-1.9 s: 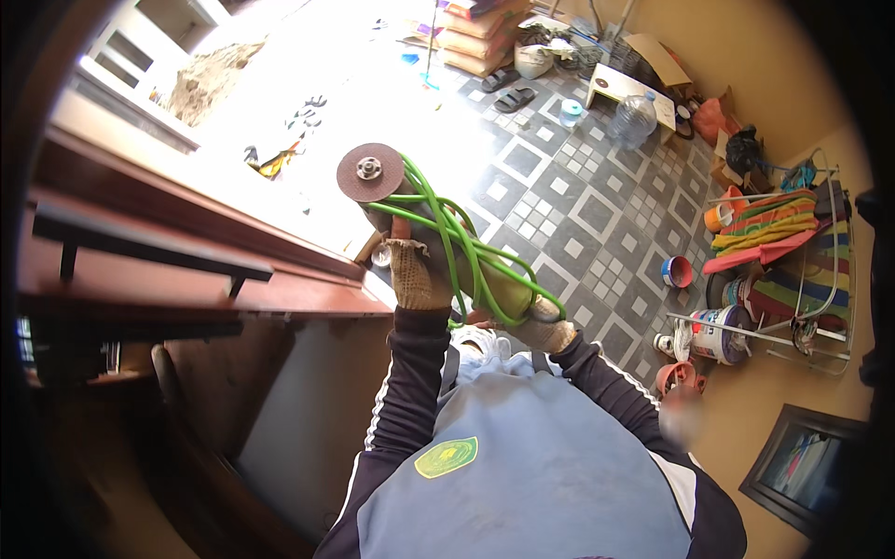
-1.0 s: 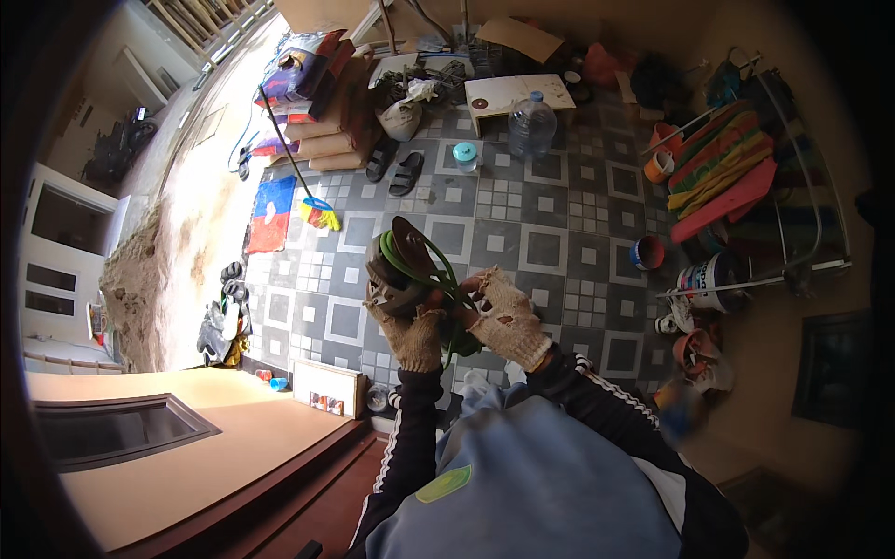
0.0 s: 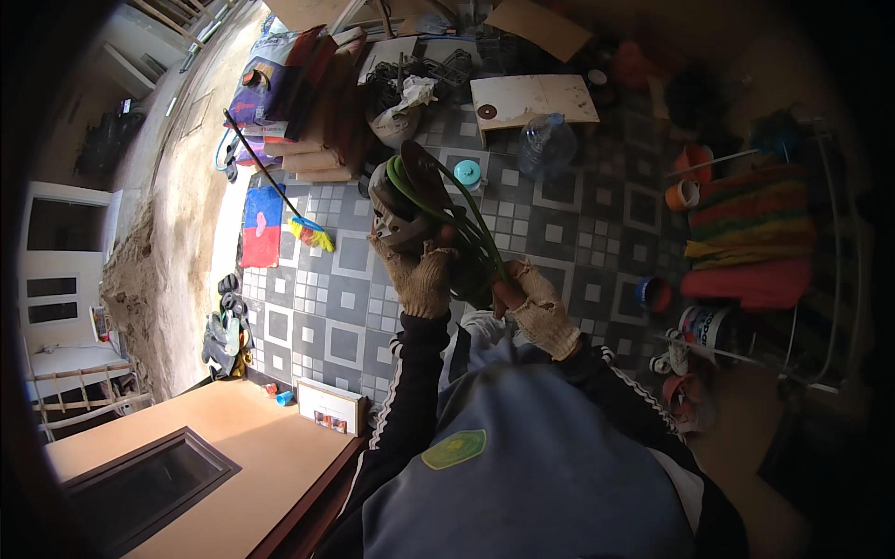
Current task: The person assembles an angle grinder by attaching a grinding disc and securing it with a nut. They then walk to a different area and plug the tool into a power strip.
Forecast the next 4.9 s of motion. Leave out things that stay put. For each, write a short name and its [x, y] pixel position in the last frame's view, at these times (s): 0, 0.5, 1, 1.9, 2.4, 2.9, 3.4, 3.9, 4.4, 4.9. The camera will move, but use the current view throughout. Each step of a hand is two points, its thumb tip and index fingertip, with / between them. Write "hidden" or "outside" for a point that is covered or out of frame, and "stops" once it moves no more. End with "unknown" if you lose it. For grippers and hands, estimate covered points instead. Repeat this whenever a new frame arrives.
green and grey angle grinder: [434, 235] [451, 176] [450, 148] [411, 147] [392, 175] [383, 165] [381, 160] [361, 177] [337, 187] [390, 171]
green power cord: [464, 217] [555, 95] [544, 120] [482, 180] [482, 216] [428, 215] [515, 110] [501, 166] [416, 226] [458, 199]
brown sanding disc: [425, 176] [493, 155] [487, 134] [441, 127] [386, 123] [320, 94] [373, 104] [376, 139] [275, 124] [378, 99]
metal lock nut: hidden hidden hidden hidden hidden [320, 90] [304, 101] [289, 111] [275, 120] [381, 95]
left hand: [444, 243]/[382, 218] [467, 205]/[427, 154] [463, 177]/[420, 134] [431, 173]/[381, 139] [394, 166]/[369, 154] [333, 142]/[359, 126] [373, 147]/[371, 126] [376, 183]/[334, 165] [289, 164]/[309, 150] [374, 157]/[378, 132]
right hand: [498, 286]/[495, 282] [605, 153]/[587, 156] [602, 162]/[588, 165] [524, 173]/[520, 185] [531, 206]/[537, 211] [502, 279]/[492, 233] [553, 147]/[531, 161] [586, 242]/[567, 249] [604, 312]/[609, 310] [475, 198]/[462, 202]

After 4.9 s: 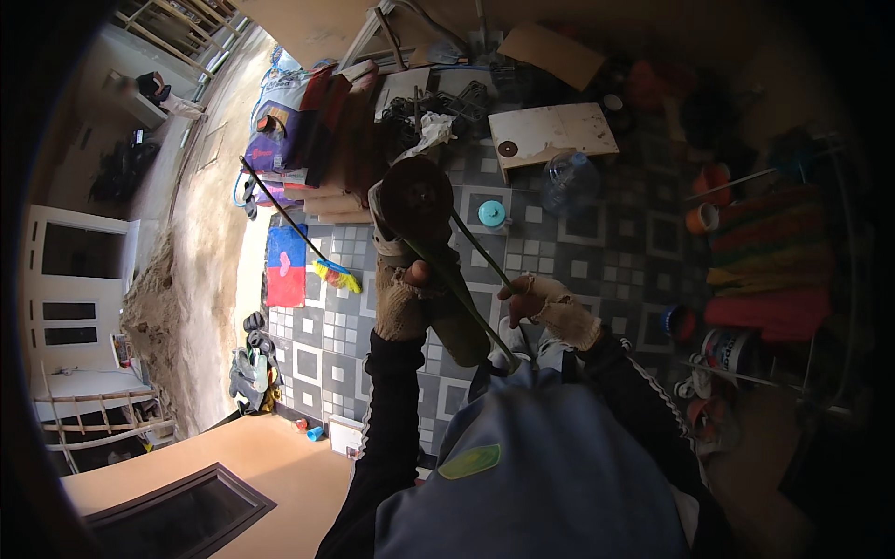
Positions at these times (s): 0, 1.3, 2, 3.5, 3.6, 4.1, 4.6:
green and grey angle grinder: [436, 277] [494, 239] [485, 255] [470, 273] [468, 272] [475, 284] [470, 289]
green power cord: [492, 266] [515, 213] stops
brown sanding disc: [417, 196] [502, 169] [464, 203] [446, 214] [439, 217] [443, 231] hidden
left hand: [422, 270]/[417, 226] [448, 219]/[454, 193] [427, 245]/[463, 219] [437, 268]/[462, 251] [441, 269]/[464, 252] [455, 275]/[474, 255] [447, 290]/[467, 263]
right hand: [518, 292]/[503, 289] [511, 324]/[503, 272] [532, 305]/[494, 266] [440, 189]/[428, 220] [431, 206]/[424, 219] [431, 215]/[437, 242] [437, 228]/[433, 242]

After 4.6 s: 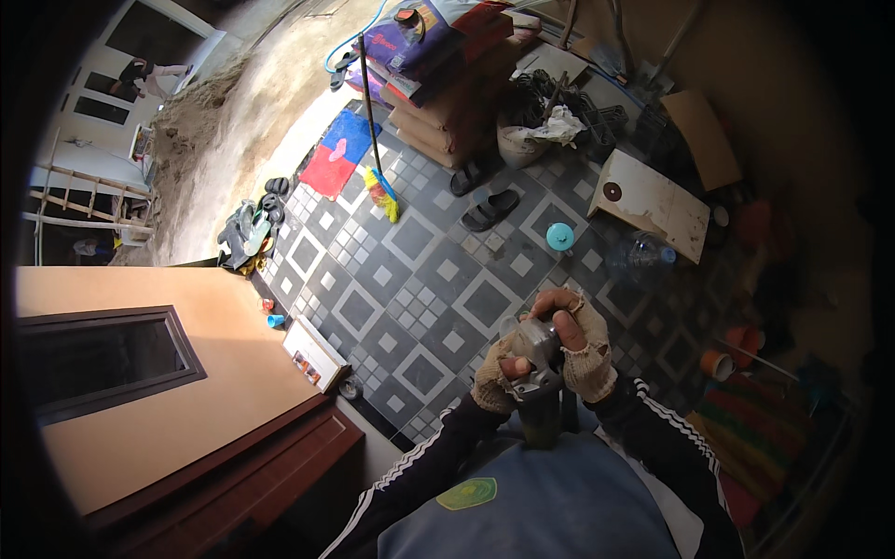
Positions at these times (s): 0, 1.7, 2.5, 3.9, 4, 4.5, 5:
green and grey angle grinder: [538, 377] [507, 394] [497, 398] [502, 383] [502, 382] [532, 313] [552, 262]
brown sanding disc: hidden [513, 344] [510, 345] [481, 310] [483, 309] [531, 278] [564, 256]
left hand: [517, 361]/[542, 331] [522, 353]/[511, 316] [502, 333]/[489, 293] [511, 322]/[510, 285] [515, 319]/[514, 282] unknown
right hand: [557, 316]/[537, 310] [524, 360]/[529, 328] [512, 370]/[516, 326] [524, 349]/[516, 322] [531, 344]/[517, 324] [590, 266]/[589, 234] [644, 210]/[647, 200]

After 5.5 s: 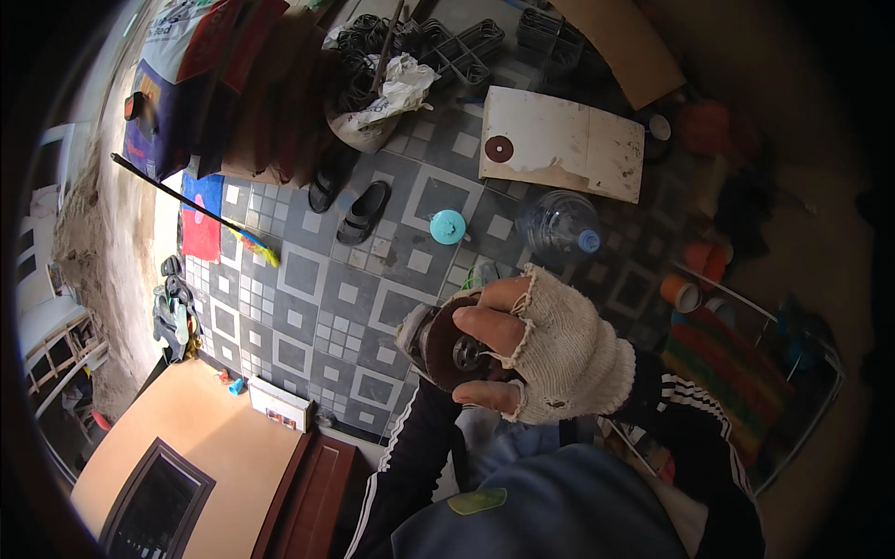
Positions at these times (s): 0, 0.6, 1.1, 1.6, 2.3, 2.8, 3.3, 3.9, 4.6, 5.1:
green and grey angle grinder: [431, 347] [454, 324] [505, 335] [492, 312] [480, 265] [482, 244] [460, 282] [454, 314] [452, 321] [437, 367]
brown sanding disc: [461, 345] [477, 306] [486, 298] [502, 272] [479, 210] [521, 156] [517, 136] [510, 128] stops
reddish-brown grinding disc: [499, 148] [499, 148] [499, 148] [499, 148] [499, 148] [499, 148] [499, 148] [498, 149] [497, 170] [454, 244]
metal lock nut: [468, 352] [491, 306] [505, 275] [513, 239] [536, 188] [542, 172] hidden hidden hidden hidden
left hand: [446, 328]/[460, 311] [453, 301]/[465, 283] [477, 291]/[503, 274] [454, 283]/[504, 267] [441, 245]/[485, 230] [446, 230]/[481, 218] [418, 275]/[450, 262] [430, 298]/[443, 295] [429, 302]/[440, 303] [384, 371]/[429, 325]
right hand: [465, 379]/[467, 331] [498, 327]/[476, 319] [513, 275]/[499, 251] [516, 223]/[498, 224] [493, 206]/[481, 204] [535, 155]/[533, 157] [495, 162]/[516, 138] [501, 170]/[514, 145] [499, 187]/[501, 170] [487, 238]/[479, 240]

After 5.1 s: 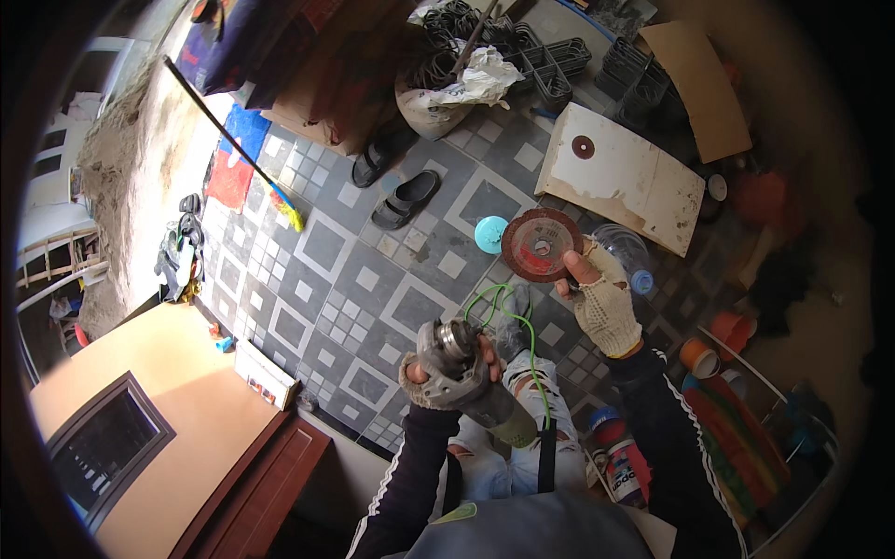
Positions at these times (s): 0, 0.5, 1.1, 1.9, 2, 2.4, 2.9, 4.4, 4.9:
green and grey angle grinder: [473, 384] outside outside outside outside outside outside outside outside
reddish-brown grinding disc: [541, 246] outside hidden outside outside outside outside outside outside
left hand: [408, 375]/[473, 334] outside outside outside outside outside outside [295, 544]/outside [290, 553]/outside
right hand: [572, 251]/[558, 251] outside outside outside outside outside outside outside outside

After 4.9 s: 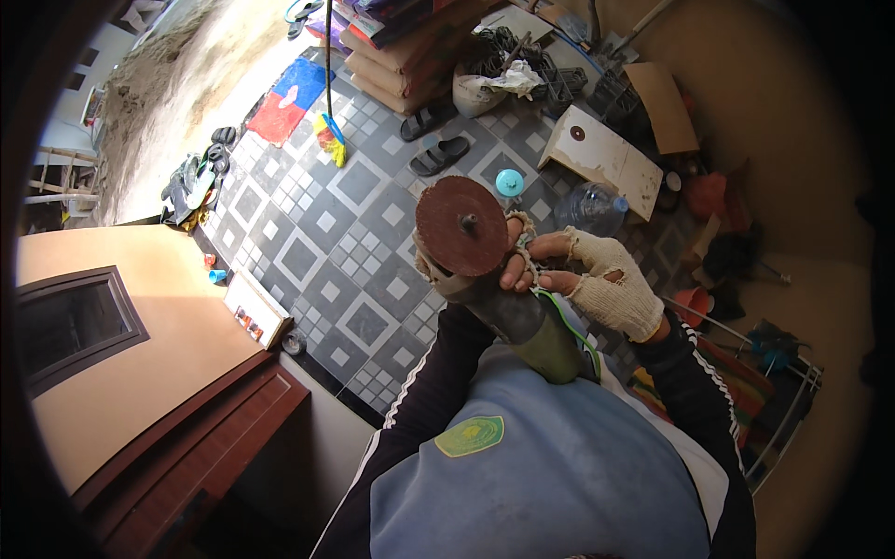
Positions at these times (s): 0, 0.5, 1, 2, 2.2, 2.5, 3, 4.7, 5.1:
green and grey angle grinder: [503, 305] [511, 305] [511, 309] [511, 307] [509, 307] [512, 308] [516, 309] [513, 305] [522, 274]
reddish-brown grinding disc: [463, 226] [471, 225] [466, 229] [467, 225] [468, 228] [469, 228] [475, 231] [502, 235] [535, 198]
metal lock nut: [537, 270] [528, 221] [472, 230] [472, 222] [473, 223] [475, 225] [479, 230] [511, 228] hidden
left hand: [411, 240]/[484, 208] [424, 236]/[497, 214] [432, 238]/[501, 217] [448, 236]/[465, 202] [409, 247]/[459, 200] [420, 240]/[484, 197] [430, 242]/[480, 205] [482, 250]/[478, 206] [452, 232]/[520, 194]
right hand: [542, 279]/[536, 256] [536, 236]/[534, 198] [486, 254]/[474, 211] [476, 254]/[471, 199] [483, 257]/[482, 201] [491, 253]/[486, 203] [500, 258]/[505, 207] [509, 237]/[505, 203] [545, 196]/[539, 176]

